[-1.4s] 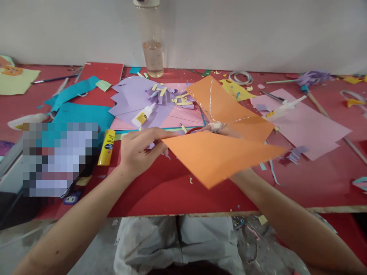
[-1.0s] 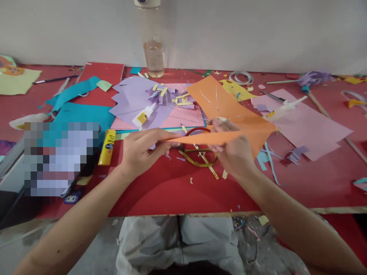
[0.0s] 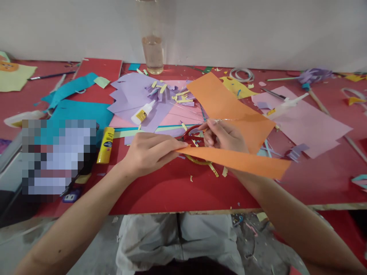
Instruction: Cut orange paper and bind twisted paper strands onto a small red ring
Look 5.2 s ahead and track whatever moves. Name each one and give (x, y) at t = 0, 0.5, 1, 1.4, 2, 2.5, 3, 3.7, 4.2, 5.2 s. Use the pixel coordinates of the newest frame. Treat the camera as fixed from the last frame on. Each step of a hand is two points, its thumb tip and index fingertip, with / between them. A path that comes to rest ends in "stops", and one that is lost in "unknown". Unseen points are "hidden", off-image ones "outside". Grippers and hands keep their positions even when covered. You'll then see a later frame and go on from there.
orange paper strip: (238, 160) (232, 171) (233, 168) (233, 170) (213, 183) (220, 182) (217, 181) (216, 180) (216, 182) (208, 186)
twisted paper strands: (213, 119) (212, 120) (212, 122) (210, 125) stops
left hand: (182, 149)/(186, 148) (183, 154)/(187, 151) (183, 153)/(186, 151) (183, 153)/(185, 151) (182, 155)/(184, 153) (183, 154)/(181, 155) stops
right hand: (209, 118)/(201, 131) (204, 121)/(198, 135) (202, 126)/(195, 140) (198, 129)/(193, 145) (188, 142)/(193, 154) (188, 143)/(191, 153) (188, 143)/(191, 154) (188, 143)/(193, 154) (187, 145)/(193, 156) (187, 150)/(186, 155)

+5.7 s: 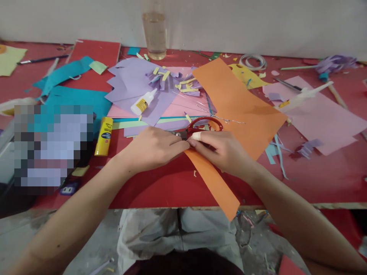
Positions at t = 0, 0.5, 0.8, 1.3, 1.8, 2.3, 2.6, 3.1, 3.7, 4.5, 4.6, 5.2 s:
orange paper strip: (215, 182) (213, 181) (211, 181) (211, 181) (206, 180) (210, 180) (209, 180) (207, 178) (229, 182) (214, 188) (202, 182) (177, 161)
twisted paper strands: (218, 118) (219, 118) (218, 117) (218, 118) (219, 118) (219, 118) (219, 118) (218, 117) (222, 118) (225, 119) (226, 119) (234, 120)
left hand: (181, 143)/(182, 147) (180, 142)/(182, 146) (180, 143)/(183, 145) (179, 143)/(183, 145) (179, 141)/(183, 144) (178, 139)/(183, 142) (178, 139)/(181, 143) (179, 140)/(183, 143) (180, 137)/(189, 137) (179, 137)/(203, 139) (179, 131)/(196, 133) (184, 134)/(189, 133)
right hand: (192, 143)/(189, 149) (191, 143)/(189, 148) (191, 142)/(189, 148) (191, 143)/(190, 148) (192, 142)/(193, 150) (192, 143)/(189, 146) (191, 143)/(189, 147) (191, 143)/(188, 145) (197, 135)/(191, 141) (198, 133)/(200, 141) (199, 132)/(200, 140) (251, 127)/(252, 120)

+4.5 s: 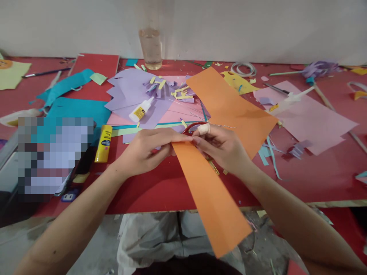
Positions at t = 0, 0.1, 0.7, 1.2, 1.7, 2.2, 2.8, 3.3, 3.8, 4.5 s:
orange paper strip: (208, 189) (196, 185) (173, 165) (172, 163) (171, 160) (170, 167) (171, 169) (175, 162) stops
twisted paper strands: (216, 125) (216, 125) (222, 126) (211, 128) (207, 160) (189, 171) (189, 171) (193, 166) stops
left hand: (174, 142)/(195, 144) (174, 137)/(190, 139) (179, 139)/(184, 138) (178, 137)/(182, 135) (176, 134)/(180, 132) (180, 136)/(186, 138) (181, 133)/(190, 137) (182, 139)/(186, 129) (183, 138)/(189, 136) (180, 137)/(187, 134)
right hand: (192, 138)/(194, 145) (193, 138)/(194, 144) (237, 132)/(237, 126) (206, 125)/(201, 121) (235, 128)/(238, 120) (187, 144)/(181, 134) (186, 143)/(188, 147) (192, 134)/(189, 134) (197, 128)/(187, 136) (191, 138)/(192, 139)

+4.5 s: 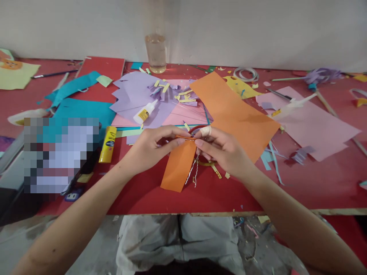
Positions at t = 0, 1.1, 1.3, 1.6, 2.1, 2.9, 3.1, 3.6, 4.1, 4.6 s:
orange paper strip: (178, 164) (176, 166) (178, 168) (179, 171) (179, 173) (178, 175) stops
twisted paper strands: (194, 169) (192, 173) (195, 174) (193, 172) (190, 172) (188, 173) (188, 172) (188, 172) (187, 171) (186, 167)
left hand: (184, 140)/(190, 137) (179, 141)/(187, 142) (181, 142)/(188, 142) (185, 142)/(187, 143) (185, 144)/(188, 146) (185, 147)/(188, 147) (184, 149)/(186, 150) (185, 148)/(185, 150) (184, 149)/(184, 150) (181, 148)/(182, 150)
right hand: (194, 141)/(195, 142) (194, 140)/(193, 145) (193, 142)/(194, 146) (192, 144)/(194, 149) (191, 146)/(194, 152) (191, 147)/(193, 152) (190, 148)/(192, 153) (190, 147)/(192, 152) (190, 148)/(191, 152) (188, 149)/(189, 149)

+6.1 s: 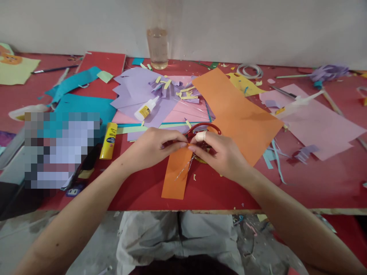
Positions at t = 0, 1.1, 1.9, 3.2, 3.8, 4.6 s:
right hand: (190, 147)/(193, 148) (193, 145)/(197, 155) (188, 153)/(197, 158) (189, 151)/(196, 157) stops

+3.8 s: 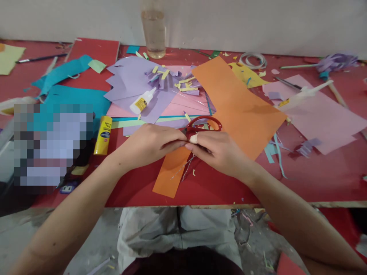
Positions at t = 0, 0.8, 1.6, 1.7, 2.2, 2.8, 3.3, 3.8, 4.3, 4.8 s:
orange paper strip: (171, 171) (172, 171) (173, 171) (174, 171) (176, 169) (177, 168) (178, 165) stops
right hand: (187, 147)/(194, 152) (188, 147)/(192, 151) (187, 146)/(193, 151) (188, 146)/(192, 150) (188, 146)/(192, 147) (187, 145)/(188, 135) (189, 142)/(190, 128) (188, 144)/(188, 135) (188, 144)/(188, 137) (191, 142)/(195, 145)

